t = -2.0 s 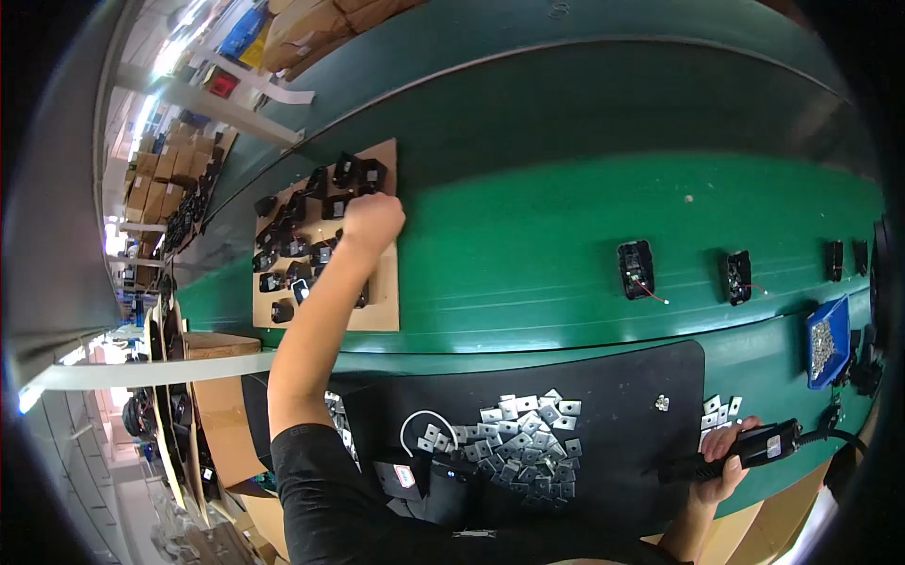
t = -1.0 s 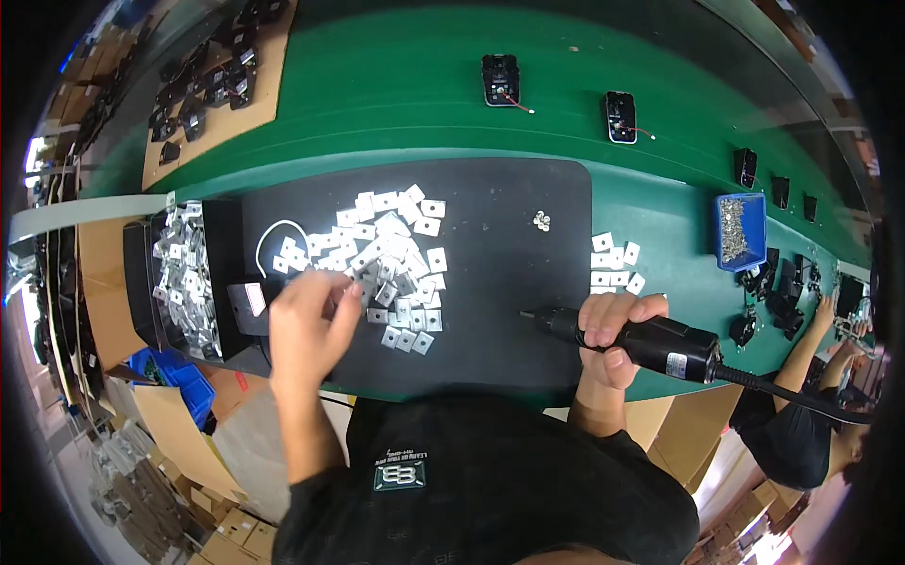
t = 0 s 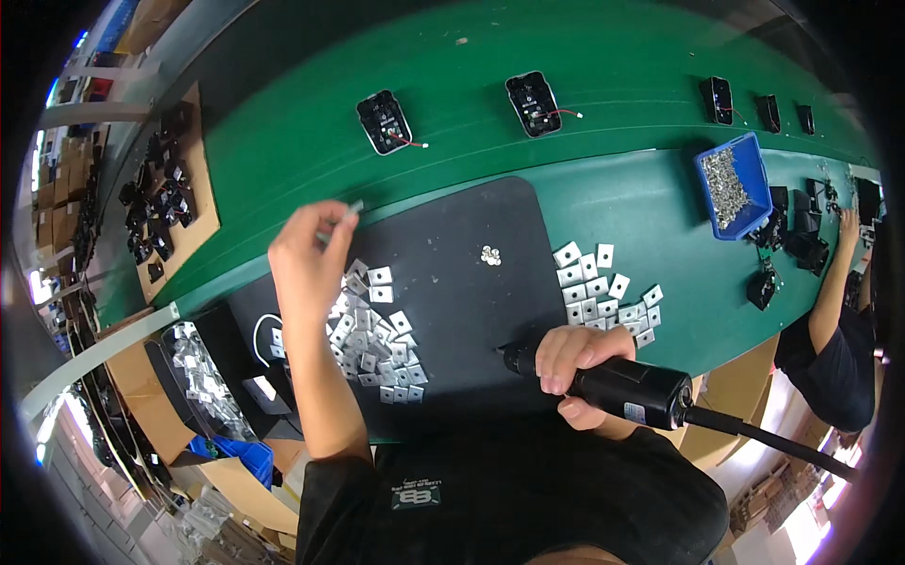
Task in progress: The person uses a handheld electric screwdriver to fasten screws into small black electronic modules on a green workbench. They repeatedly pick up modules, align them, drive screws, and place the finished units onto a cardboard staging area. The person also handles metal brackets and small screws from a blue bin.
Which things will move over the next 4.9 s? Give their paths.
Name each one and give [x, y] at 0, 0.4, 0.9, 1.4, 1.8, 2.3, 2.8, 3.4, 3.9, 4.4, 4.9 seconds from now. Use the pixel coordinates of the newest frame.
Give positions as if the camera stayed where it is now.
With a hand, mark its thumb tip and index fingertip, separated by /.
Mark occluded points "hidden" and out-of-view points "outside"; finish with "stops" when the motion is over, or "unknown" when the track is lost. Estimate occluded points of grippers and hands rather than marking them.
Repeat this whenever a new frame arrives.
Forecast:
black electric screwdriver: [605, 383] [608, 373] [616, 313] [551, 233] [580, 239] [621, 283] [603, 380] [604, 377] [545, 391] [473, 393] [602, 411]
black module with red wire: [383, 123] [378, 123] [390, 172] [498, 317] [512, 335] [555, 363] [522, 437] [528, 437] [500, 419] [395, 414] [444, 334]
square metal bracket: [355, 208] [374, 119] [382, 166] hidden hidden hidden hidden hidden hidden hidden [444, 329]
handful of small silver screws: hidden hidden hidden hidden hidden hidden [494, 248] [502, 269] stops
left hand: [349, 221]/[338, 215] [364, 124]/[354, 116] [362, 163]/[362, 137] [490, 308]/[506, 279] [517, 317]/[533, 292] [559, 356]/[579, 335] [518, 435]/[537, 424] [516, 433]/[535, 422] [489, 432]/[503, 422] [405, 407]/[395, 390] [444, 332]/[441, 303]
right hand: [551, 411]/[584, 359] [553, 405]/[584, 351] [676, 354]/[637, 253] [704, 152]/[719, 146] [709, 148]/[724, 145] [761, 132]/[763, 141] [503, 250]/[515, 240] [577, 300]/[569, 280] [508, 415]/[511, 335] [432, 397]/[447, 328] [619, 456]/[696, 345]

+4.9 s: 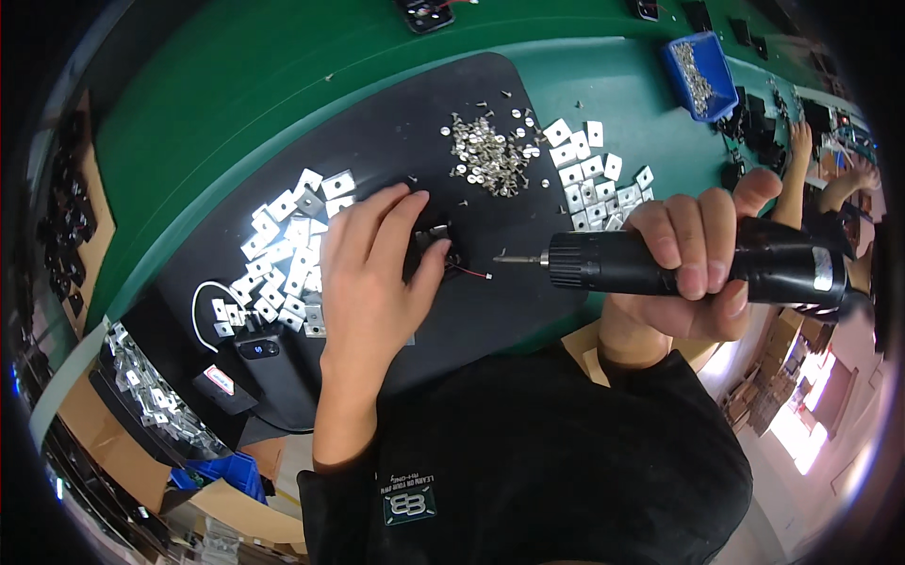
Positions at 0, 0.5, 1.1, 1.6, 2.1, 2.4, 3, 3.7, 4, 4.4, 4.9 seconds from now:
black electric screwdriver: [693, 264] [666, 268] [659, 272] [653, 276] [618, 271] [609, 273] [627, 267] [650, 186] [641, 194] [631, 188] [652, 212]
black module with red wire: [431, 244] [434, 242] [434, 242] [434, 242] [439, 255] [442, 256] [442, 250] [304, 237] [181, 295] stops
square metal bracket: [436, 232] [435, 235] [435, 235] [435, 235] [444, 231] hidden hidden [290, 226] [176, 281] hidden hidden
left hand: [429, 244]/[423, 203] [486, 306]/[477, 277] [480, 301]/[466, 285] [459, 292]/[432, 218] [450, 280]/[448, 202] [454, 277]/[448, 202] [455, 271]/[449, 194] [338, 263]/[250, 203] [198, 300]/[150, 265] [260, 261]/[243, 216] [260, 187]/[246, 187]
right hand: [730, 312]/[770, 165] [700, 320]/[729, 166] [696, 335]/[716, 154] [688, 344]/[741, 201] [610, 348]/[672, 220] [573, 331]/[633, 251] [617, 345]/[661, 193] [685, 207]/[679, 101] [693, 221]/[682, 125] [673, 224]/[661, 136] [632, 263]/[655, 183]

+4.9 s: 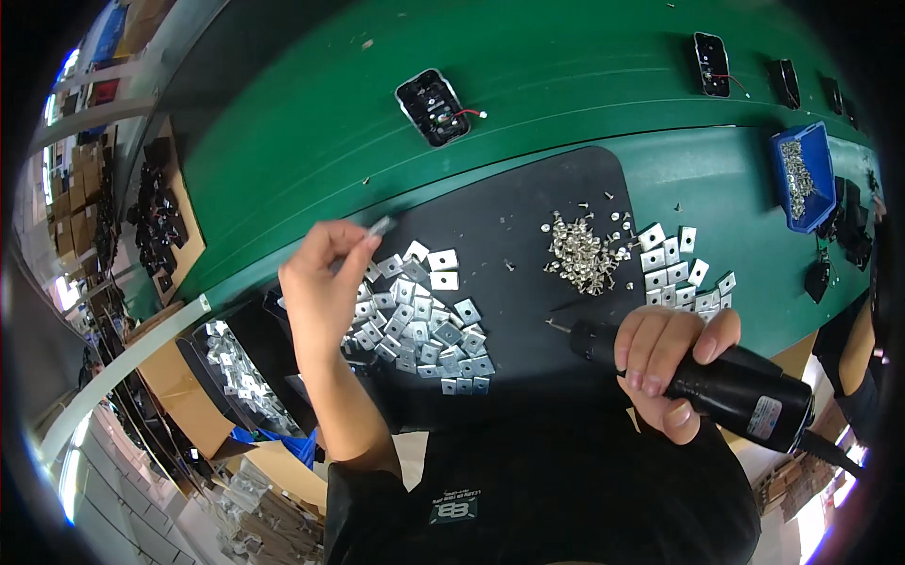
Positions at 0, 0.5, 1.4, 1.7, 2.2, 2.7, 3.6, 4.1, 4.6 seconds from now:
black electric screwdriver: [693, 376] [715, 363] [720, 367] [736, 405] [698, 442] [691, 437] [656, 433] [669, 478] [660, 320]
black module with red wire: [433, 107] [424, 108] [521, 342] [533, 337] [531, 322] [531, 322] [538, 327] [530, 357] [374, 317]
square metal bracket: [380, 227] [419, 97] hidden hidden hidden hidden [539, 335] [516, 377] [342, 337]
left hand: [372, 241]/[358, 238] [404, 117]/[387, 100] [528, 326]/[525, 299] [543, 342]/[539, 305] [544, 363]/[548, 343] [542, 370]/[532, 314] [540, 351]/[549, 292] [533, 383]/[529, 320] [402, 333]/[344, 288]
right hand: [659, 413]/[706, 351] [676, 405]/[724, 346] [740, 399]/[764, 322] [752, 464]/[797, 387] [713, 509]/[768, 442] [704, 499]/[759, 433] [611, 458]/[651, 424] [643, 528]/[695, 483] [617, 333]/[656, 246]

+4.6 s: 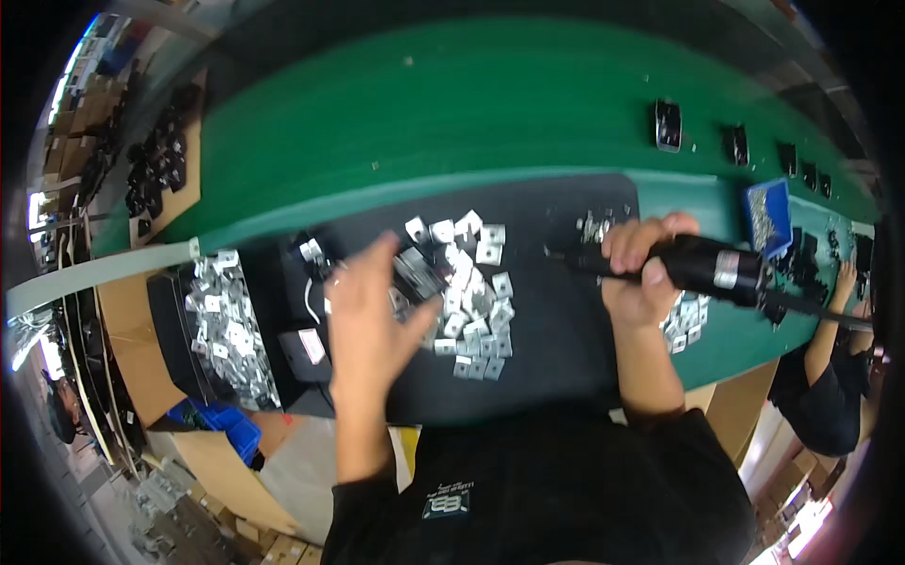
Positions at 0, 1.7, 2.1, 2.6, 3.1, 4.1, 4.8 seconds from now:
black electric screwdriver: [679, 264] [762, 339] [766, 335] [753, 326] [743, 331] [695, 349] [680, 303]
black module with red wire: [413, 277] [343, 236] stops
black module with red wire: [667, 126] [667, 126] [667, 126] [641, 125] [550, 278] [535, 261] [539, 277]
square metal bracket: [410, 264] hidden hidden hidden [346, 230] stops
square metal bracket: hidden [586, 154] [637, 118] [620, 122] [595, 163] [533, 258] [540, 260]
left hand: [428, 305]/[392, 242] [577, 162]/[572, 148] [631, 115]/[628, 104] [617, 117]/[616, 101] [539, 291]/[551, 251] [550, 332]/[544, 325] [526, 301]/[540, 234]
right hand: [652, 271]/[671, 218] [744, 372]/[764, 333] [749, 362]/[764, 327] [737, 357]/[757, 317] [759, 358]/[769, 308] [725, 381]/[739, 320] [690, 343]/[717, 277]

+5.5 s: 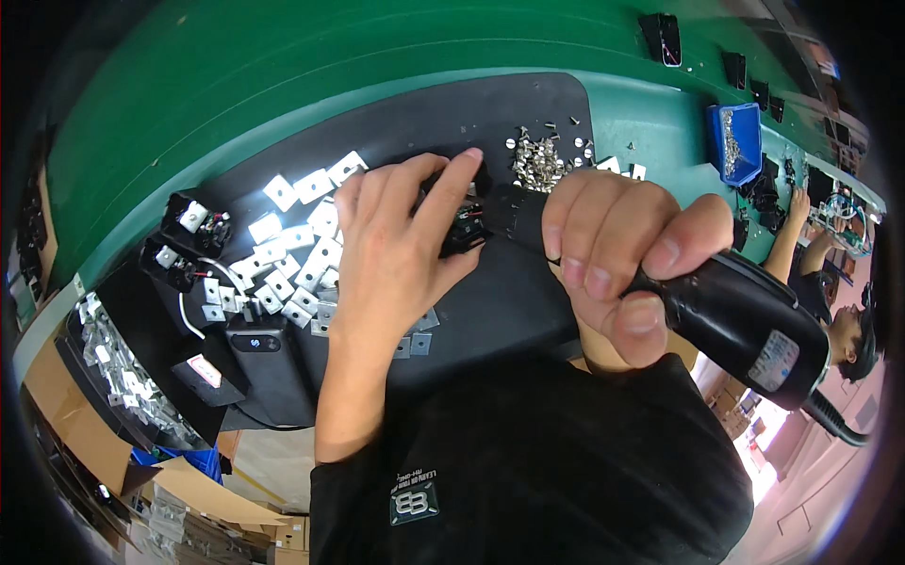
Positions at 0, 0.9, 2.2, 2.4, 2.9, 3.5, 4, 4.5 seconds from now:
black electric screwdriver: [667, 282] [664, 278] [675, 288] [662, 296] [700, 255] [727, 262] [760, 252] [772, 223]
black module with red wire: [455, 215] [209, 181] [165, 187] [154, 199] [77, 382] hidden hidden hidden
square metal bracket: hidden hidden hidden hidden hidden hidden [412, 208] [435, 111]
left hand: [460, 243]/[472, 159] [251, 186]/[180, 142] [195, 195]/[129, 164] [183, 200]/[116, 166] [84, 381]/[69, 382] [239, 360]/[216, 332] [409, 223]/[399, 207] [432, 125]/[426, 110]
right hand: [628, 339]/[665, 266] [675, 298]/[683, 241] [658, 306]/[678, 243] [655, 310]/[671, 255] [702, 281]/[707, 206] [723, 289]/[755, 197] [759, 265]/[778, 205] [775, 228]/[797, 173]

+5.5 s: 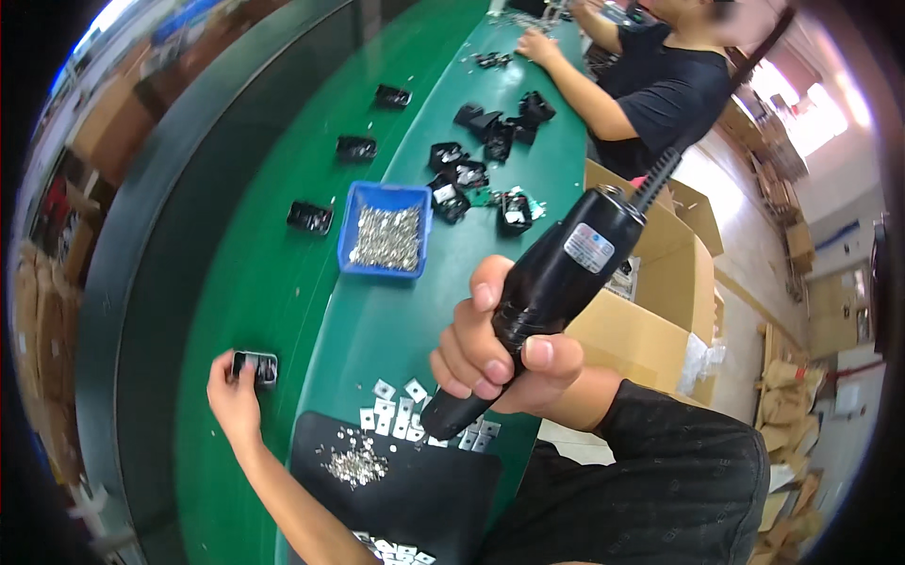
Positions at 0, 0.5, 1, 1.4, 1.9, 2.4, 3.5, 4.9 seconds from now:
black electric screwdriver: [534, 308] [527, 393] [494, 520] [466, 533] [477, 556] [459, 560] [407, 524] [359, 551]
black module with red wire: [254, 369] [371, 518] stops
square metal bracket: [252, 363] [365, 512] [360, 520] [360, 520] [360, 520] [360, 520] [360, 520] [361, 509]
left hand: [245, 370]/[236, 358] [361, 515]/[338, 505] [453, 537]/[413, 529] [455, 534]/[442, 532] [461, 545]/[452, 548] [456, 545]/[443, 547] [427, 530]/[404, 530] [398, 516]/[348, 501]
right hand: [548, 355]/[486, 292] [511, 436]/[454, 391] [533, 515]/[460, 497] [505, 534]/[435, 515] [523, 564]/[452, 552] outside/[434, 555] [441, 558]/[386, 545] outside/[357, 564]

